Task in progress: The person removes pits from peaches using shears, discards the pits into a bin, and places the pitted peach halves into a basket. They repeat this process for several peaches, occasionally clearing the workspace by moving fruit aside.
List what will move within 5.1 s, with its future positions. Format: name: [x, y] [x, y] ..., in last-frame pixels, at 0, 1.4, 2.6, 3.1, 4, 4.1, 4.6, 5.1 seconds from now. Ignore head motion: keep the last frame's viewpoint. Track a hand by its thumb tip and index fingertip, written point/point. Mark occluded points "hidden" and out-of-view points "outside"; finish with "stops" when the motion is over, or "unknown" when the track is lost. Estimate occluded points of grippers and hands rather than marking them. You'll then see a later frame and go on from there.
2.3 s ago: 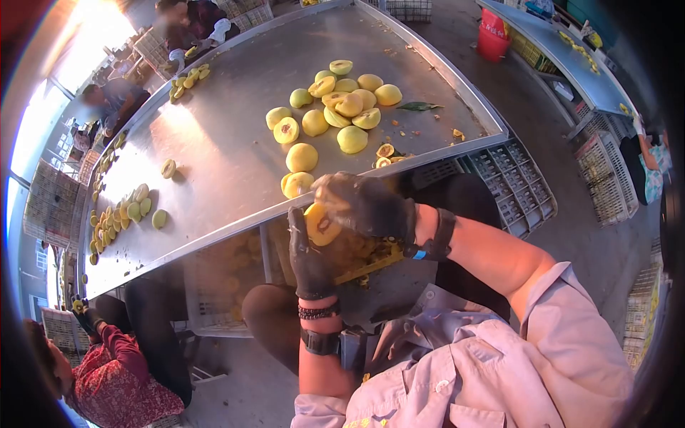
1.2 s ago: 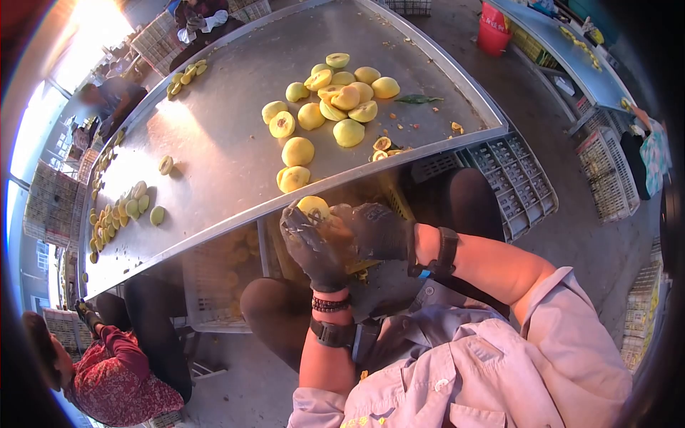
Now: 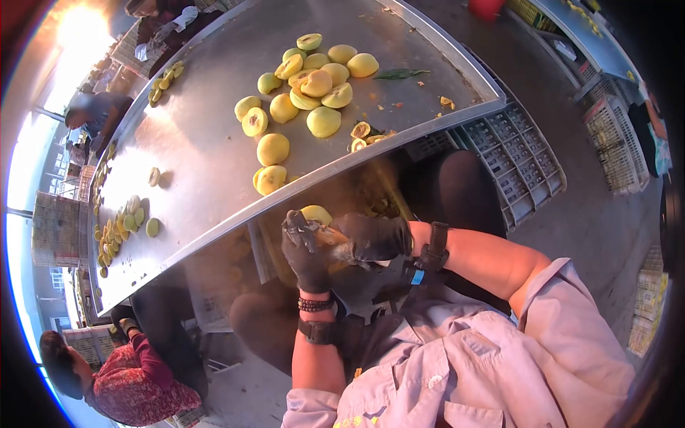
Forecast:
peach pitting tool: [334, 238] [251, 134] [320, 226] [317, 219] [335, 231] [336, 231] [329, 241] [314, 221]
yellow peach half: [273, 149] [252, 145] [297, 220] [294, 214] [314, 220] [316, 219] [316, 216] [240, 250]
left hand: [300, 220]/[302, 211] [226, 241]/[247, 222] [295, 227]/[278, 214] [283, 229]/[271, 214] [297, 219]/[299, 211] [303, 219]/[297, 210] [295, 221]/[299, 211] [227, 258]/[237, 240]
right hand: [327, 255]/[335, 253] [258, 161]/[263, 150] [332, 244]/[325, 225] [326, 239]/[322, 221] [344, 250]/[340, 232] [341, 253]/[337, 233] [332, 265]/[333, 260] [311, 241]/[304, 243]

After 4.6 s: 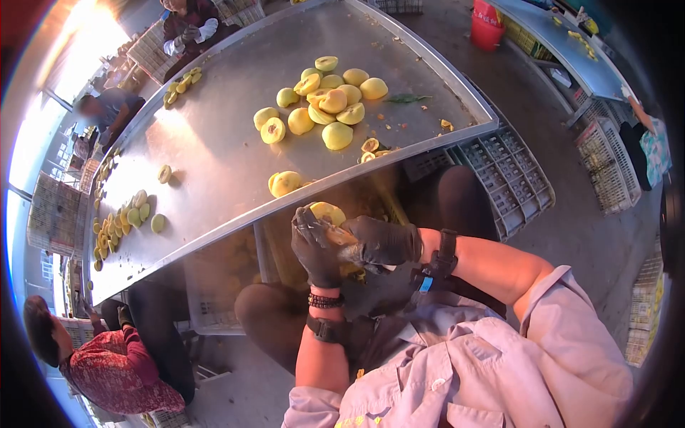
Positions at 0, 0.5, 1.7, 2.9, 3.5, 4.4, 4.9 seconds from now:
peach pitting tool: [340, 235] [331, 213] [290, 132] [285, 209] [307, 195] [313, 228] [316, 194]
yellow peach half: [327, 216] [250, 245] hidden hidden hidden hidden hidden
yellow peach half: [337, 135] [337, 135] [283, 152] [291, 230] [286, 220] [293, 231] [293, 210]
left hand: [311, 216]/[313, 210] [239, 249]/[249, 235] [268, 224]/[282, 213] [282, 224]/[290, 208] [276, 229]/[277, 211] [275, 230]/[275, 215] [301, 224]/[284, 202]
right hand: [342, 257]/[343, 254] [328, 229]/[319, 234] [284, 162]/[291, 150] [292, 222]/[276, 199] [298, 211]/[300, 204] [329, 235]/[318, 220] [309, 218]/[308, 198]

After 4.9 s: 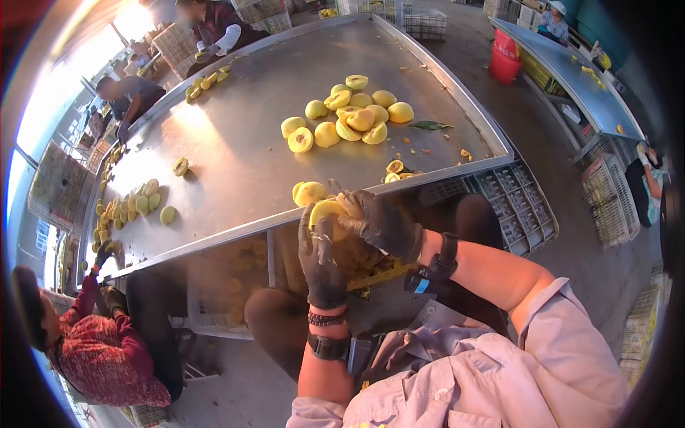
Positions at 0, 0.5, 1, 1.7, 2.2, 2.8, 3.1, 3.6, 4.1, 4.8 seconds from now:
peach pitting tool: [349, 205] [350, 228] [348, 239] [350, 237] [355, 234] [363, 244] [367, 250] [362, 256] [356, 256] [365, 260]
yellow peach half: [326, 218] [326, 230] [334, 236] [336, 235] [337, 228] [346, 231] [353, 232] [353, 235] [349, 238] [308, 245]
left hand: [333, 233]/[319, 209] [314, 230]/[317, 214] [318, 234]/[318, 221] [325, 233]/[313, 220] [349, 234]/[323, 212] [341, 228]/[340, 218] [345, 228]/[341, 216] [336, 229]/[345, 221] [333, 230]/[340, 223] [280, 232]/[314, 220]
right hand: [340, 227]/[340, 209] [357, 241]/[356, 222] [361, 253]/[357, 240] [367, 252]/[360, 236] [365, 253]/[358, 238] [362, 261]/[361, 253] [363, 268]/[365, 267] [358, 268]/[358, 264] [355, 273]/[351, 264] [371, 269]/[370, 253]

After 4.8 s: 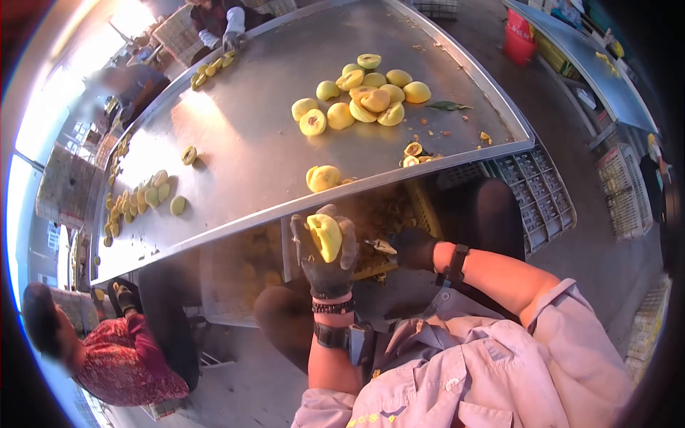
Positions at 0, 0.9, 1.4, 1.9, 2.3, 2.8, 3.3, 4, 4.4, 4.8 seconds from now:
peach pitting tool: [382, 247] [367, 187] [355, 202] [325, 107] [336, 126] [345, 194] [383, 206] [365, 213] [374, 228] [383, 231]
yellow peach half: [324, 236] [364, 231] [231, 276] hidden hidden hidden hidden hidden hidden hidden
yellow peach half: [340, 116] [340, 116] [340, 116] [332, 116] [345, 142] [330, 211] [346, 208] [349, 221] [358, 229] [363, 227]
left hand: [294, 223]/[330, 209] [351, 222]/[351, 212] [256, 245]/[275, 228] [286, 221]/[308, 212] [290, 227]/[315, 216] [312, 217]/[330, 198] [324, 230]/[346, 200] [351, 226]/[325, 203] [327, 221]/[345, 213] [359, 225]/[340, 205]
right hand: [388, 256]/[388, 239] [358, 208]/[359, 197] [365, 217]/[361, 201] [326, 107]/[328, 104] [341, 132]/[342, 127] [340, 228]/[332, 188] [377, 225]/[375, 194] [379, 228]/[368, 209] [388, 241]/[377, 222] [389, 247]/[384, 227]

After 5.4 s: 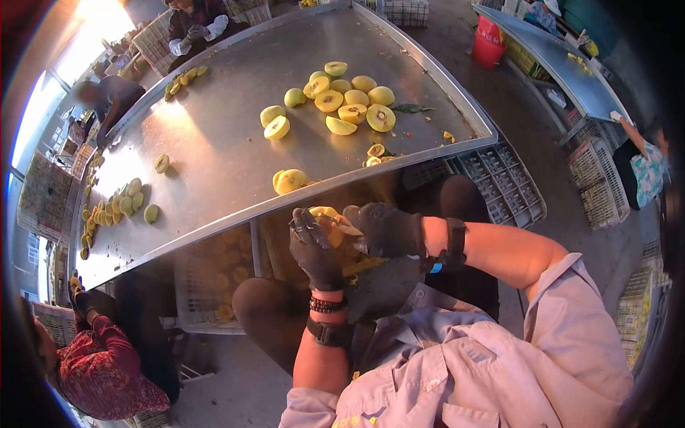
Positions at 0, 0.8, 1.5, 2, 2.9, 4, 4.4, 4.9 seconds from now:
peach pitting tool: [347, 226] [336, 232] [337, 235] [312, 185] [264, 125] [324, 203] [325, 206] [325, 222]
yellow peach half: [326, 224] [318, 219] [315, 217] [220, 241] hidden hidden hidden hidden
yellow peach half: [276, 127] [276, 127] [276, 127] [276, 127] [263, 142] [293, 215] [303, 210] [304, 218]
left hand: [311, 216]/[308, 210] [310, 220]/[298, 209] [295, 219]/[295, 211] [229, 238]/[246, 227] [263, 224]/[277, 213] [315, 219]/[265, 209] [311, 217]/[286, 200] [314, 216]/[280, 204]
right hand: [355, 245]/[349, 224] [346, 250]/[340, 234] [332, 249]/[336, 248] [315, 200]/[304, 181] [256, 141]/[261, 138] [325, 220]/[321, 193] [336, 221]/[330, 199] [341, 241]/[332, 217]

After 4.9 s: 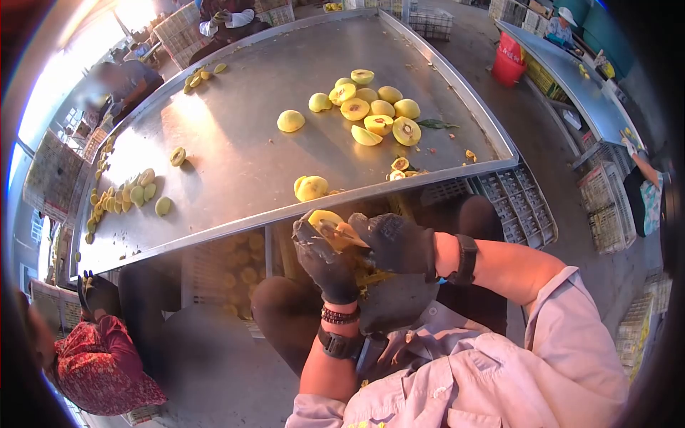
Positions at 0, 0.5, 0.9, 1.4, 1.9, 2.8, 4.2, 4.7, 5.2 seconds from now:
peach pitting tool: [349, 233] [345, 231] [348, 230] [348, 229] [344, 224] [361, 237] [365, 240] [362, 239] [361, 244]
yellow peach half: [329, 228] [326, 225] [328, 227] [329, 223] [328, 220] [345, 230] [354, 229] stops
left hand: [338, 227]/[304, 212] [325, 232]/[298, 216] [330, 231]/[301, 216] [338, 228]/[307, 214] [341, 227]/[306, 215] [332, 226]/[314, 211] [341, 222]/[337, 216] [334, 224]/[322, 212] [337, 219]/[333, 212]
right hand: [363, 254]/[356, 229] [354, 255]/[354, 230] [366, 248]/[357, 225] [363, 248]/[358, 227] [359, 243]/[354, 225] [368, 259]/[364, 241] [371, 258]/[369, 246] [373, 255]/[371, 241] [370, 257]/[366, 244]

